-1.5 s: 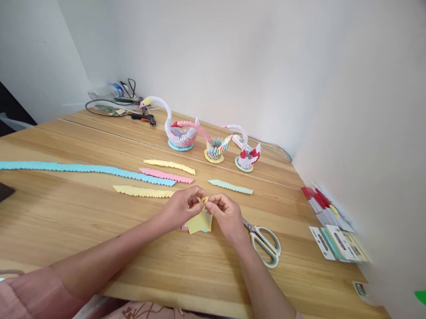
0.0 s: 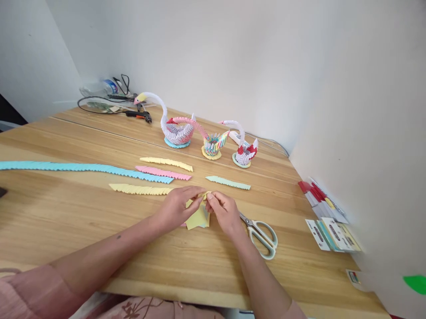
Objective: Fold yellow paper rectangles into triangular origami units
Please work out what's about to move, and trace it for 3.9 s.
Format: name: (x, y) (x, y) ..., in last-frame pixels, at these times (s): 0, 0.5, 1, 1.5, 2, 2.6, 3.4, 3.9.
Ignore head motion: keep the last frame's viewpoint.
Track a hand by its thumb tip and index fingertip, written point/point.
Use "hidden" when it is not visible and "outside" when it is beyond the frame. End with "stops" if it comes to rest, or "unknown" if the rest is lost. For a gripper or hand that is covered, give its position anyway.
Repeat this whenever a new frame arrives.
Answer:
left hand: (201, 197)/(208, 194) (201, 201)/(212, 187) (203, 196)/(207, 188) (204, 196)/(203, 204) (205, 192)/(200, 201) stops
right hand: (209, 195)/(207, 207) (209, 199)/(208, 202) (212, 197)/(207, 186) (208, 197)/(203, 186) stops

